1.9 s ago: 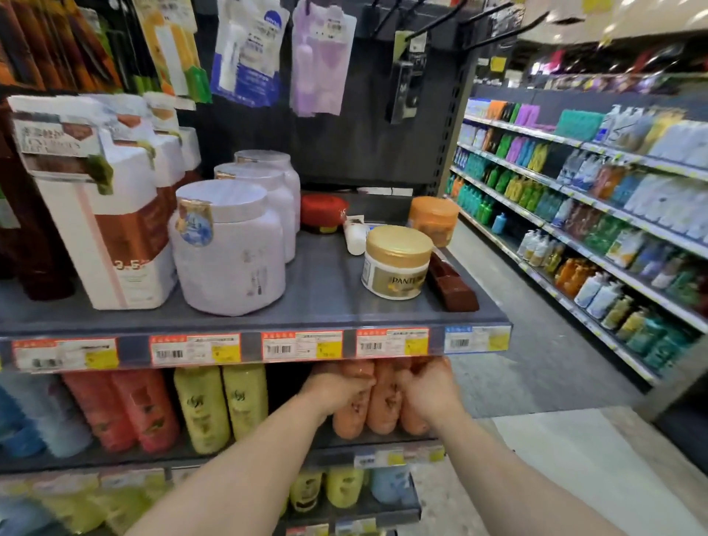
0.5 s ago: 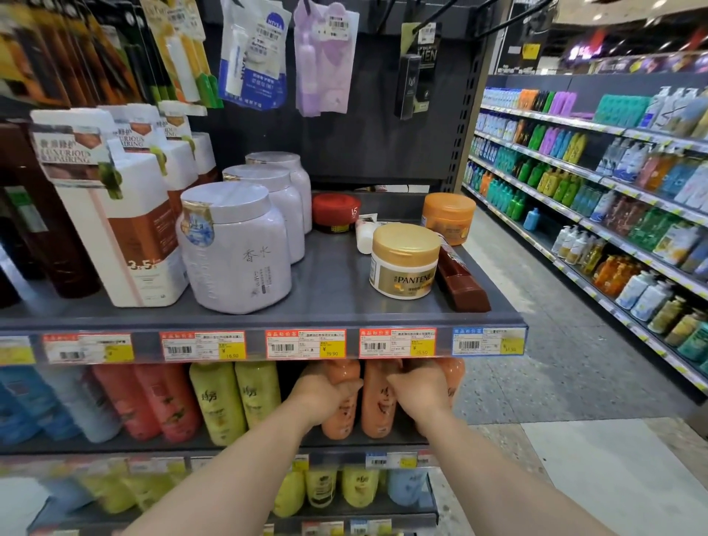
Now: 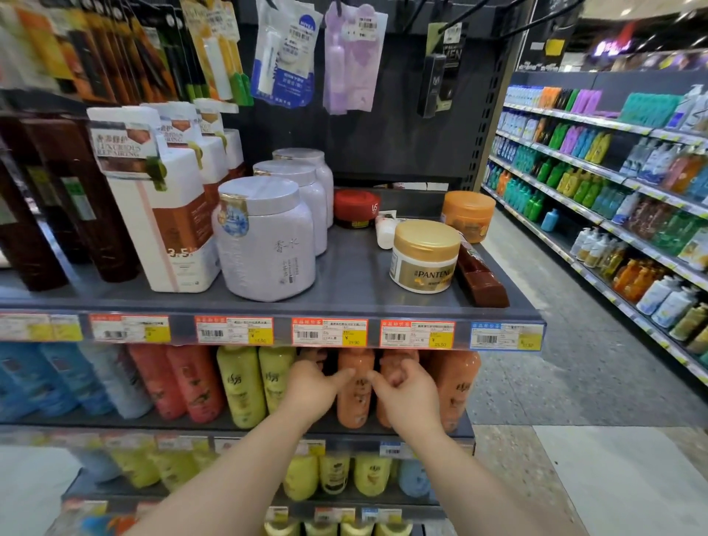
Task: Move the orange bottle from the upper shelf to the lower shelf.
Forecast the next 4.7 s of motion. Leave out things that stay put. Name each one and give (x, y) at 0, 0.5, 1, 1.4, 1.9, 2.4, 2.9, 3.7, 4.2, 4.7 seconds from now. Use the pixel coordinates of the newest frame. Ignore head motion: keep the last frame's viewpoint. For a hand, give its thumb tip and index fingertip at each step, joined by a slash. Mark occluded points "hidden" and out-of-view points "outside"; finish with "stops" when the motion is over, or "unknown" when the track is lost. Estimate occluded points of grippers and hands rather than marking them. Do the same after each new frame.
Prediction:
yellow-green shampoo bottle: (278, 379) (279, 387) (306, 389) (305, 391) (300, 389) stops
yellow-green shampoo bottle: (241, 387) (241, 387) (241, 387) (241, 387) (239, 388) (243, 389) (263, 387) (264, 381) stops
coral red shampoo bottle: (159, 381) (159, 381) (159, 381) (159, 381) (159, 381) (159, 381) (159, 381) (159, 381) (150, 367) (147, 375)
left hand: (355, 369)/(328, 353) (291, 343)/(273, 341) (316, 345)/(304, 356) (313, 343)/(300, 354) (238, 358)/(213, 365) (256, 352)/(240, 349) (275, 355)/(263, 347) (249, 368)/(221, 357) (184, 370)/(169, 373) (148, 361)/(129, 358)
right hand: (370, 370)/(388, 382) (315, 381)/(323, 371) (331, 378)/(340, 368) (329, 382)/(338, 371) (297, 359)/(312, 373) (300, 363)/(298, 368) (308, 364)/(302, 372) (265, 368)/(281, 373) (190, 378)/(217, 353) (173, 367)/(199, 347)

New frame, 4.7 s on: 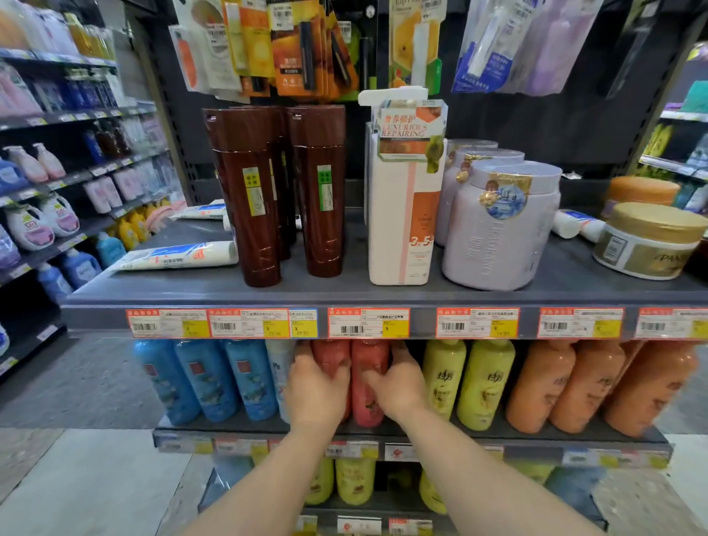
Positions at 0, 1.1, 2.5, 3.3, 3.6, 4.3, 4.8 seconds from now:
coral red shampoo bottle: (370, 382) (388, 382) stops
coral red shampoo bottle: (332, 376) (346, 382) stops
pale blue shampoo bottle: (281, 379) (281, 379) (303, 375) stops
left hand: (344, 360)/(320, 357) (357, 363)/(324, 349) (320, 354)/(293, 358) (267, 366)/(243, 366) (267, 360)/(235, 358) (281, 361)/(238, 362) (268, 363)/(230, 366)
right hand: (363, 366)/(377, 346) (377, 362)/(403, 343) (352, 404)/(356, 388) (336, 399)/(340, 388) (326, 393)/(333, 384) (321, 396)/(325, 389) (313, 402)/(315, 390)

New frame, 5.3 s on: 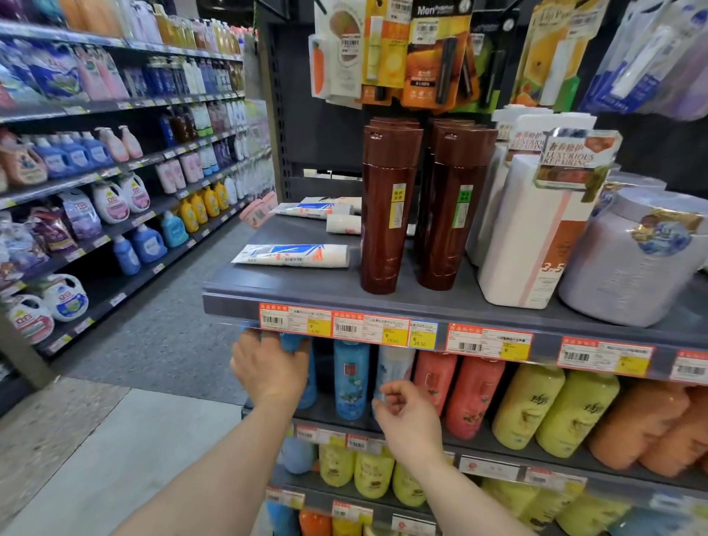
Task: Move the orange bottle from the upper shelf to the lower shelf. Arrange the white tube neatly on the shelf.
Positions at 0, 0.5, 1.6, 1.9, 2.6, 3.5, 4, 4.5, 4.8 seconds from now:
blue shampoo bottle: (299, 370) (299, 372) (308, 377) (306, 377) (307, 375) (309, 376) stops
blue shampoo bottle: (254, 348) (254, 348) (254, 348) (254, 348) (260, 366) (265, 368) (272, 369) stops
left hand: (305, 342)/(275, 331) (295, 328)/(264, 308) (321, 347)/(284, 326) (278, 359)/(225, 343) (277, 359)/(260, 339) (274, 375)/(251, 348) (297, 362)/(267, 344) (274, 290)/(260, 271) (234, 222)/(225, 208)
right hand: (375, 400)/(378, 392) (369, 397)/(373, 390) (367, 402)/(371, 394) (345, 396)/(350, 386) (299, 361)/(312, 364) (297, 359)/(312, 349) (314, 379)/(333, 340) (303, 314)/(307, 288) (288, 249)/(295, 217)

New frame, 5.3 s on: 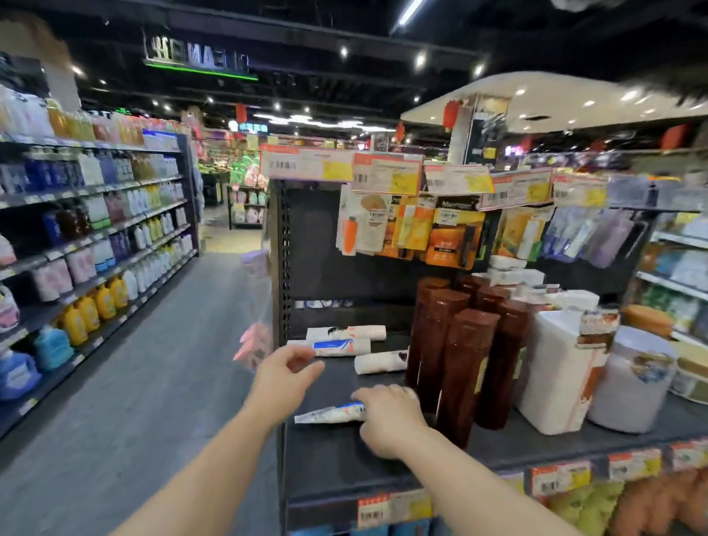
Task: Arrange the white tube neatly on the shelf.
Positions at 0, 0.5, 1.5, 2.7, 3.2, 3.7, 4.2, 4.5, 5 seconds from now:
dark brown bottle with green sticker: hidden outside outside outside outside outside outside outside (589, 405)
left hand: (319, 365)/(315, 355) (376, 336)/(373, 330) (381, 360)/(379, 360) outside outside outside outside outside (615, 462)/(591, 430)
right hand: (368, 419)/(353, 389) (373, 422)/(365, 393) (412, 438)/(412, 413) outside outside outside outside outside (610, 486)/(589, 432)

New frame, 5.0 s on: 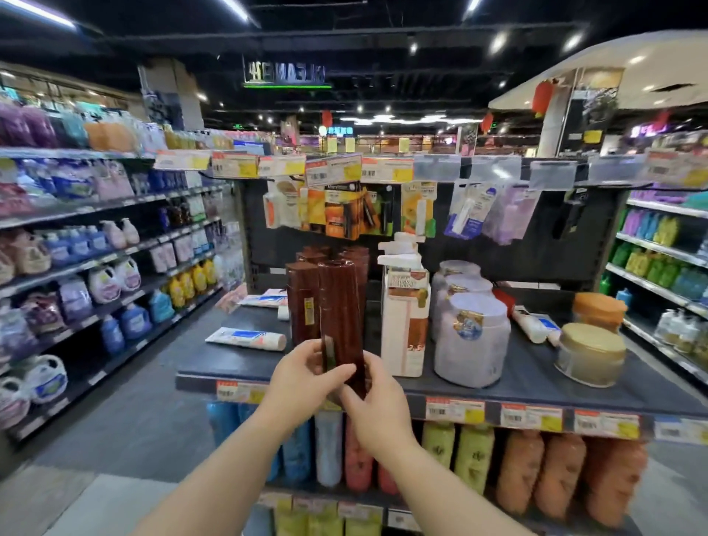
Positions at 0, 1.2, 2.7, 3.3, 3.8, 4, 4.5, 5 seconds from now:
dark brown bottle with green sticker: (342, 328) (350, 302) (362, 322) (357, 325) stops
dark brown bottle with yellow sticker: (303, 307) (303, 307) (305, 315) (306, 323) stops
left hand: (351, 370)/(342, 347) (364, 316)/(360, 306) (311, 341)/(285, 324) (320, 359)/(310, 335) stops
right hand: (333, 382)/(345, 350) (370, 336)/(384, 313) (342, 350)/(357, 325) (335, 362)/(353, 339) (335, 362)/(357, 336) stops

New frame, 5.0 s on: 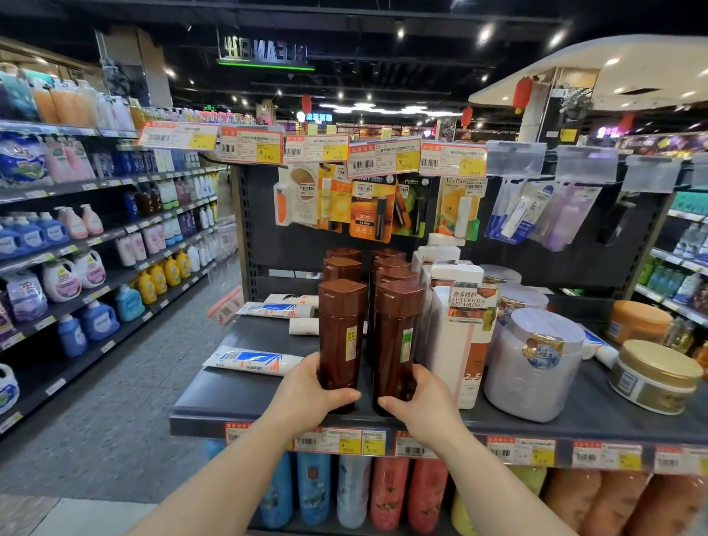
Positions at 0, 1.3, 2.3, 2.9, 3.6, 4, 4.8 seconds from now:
white tube with blue and orange print: (252, 360) (252, 360) (252, 360) (252, 360) (253, 363) (253, 369) (251, 376)
left hand: (360, 393)/(346, 359) (313, 326)/(310, 326) (335, 349)/(338, 331) (299, 351)/(292, 327) (241, 329)/(239, 309) (263, 312)/(267, 301) (269, 311)/(279, 289)
right hand: (380, 391)/(398, 358) (386, 379)/(416, 363) (392, 380)/(430, 354) (295, 411)/(319, 382) (257, 373)/(269, 336) (266, 371)/(267, 344) (272, 317)/(284, 302)

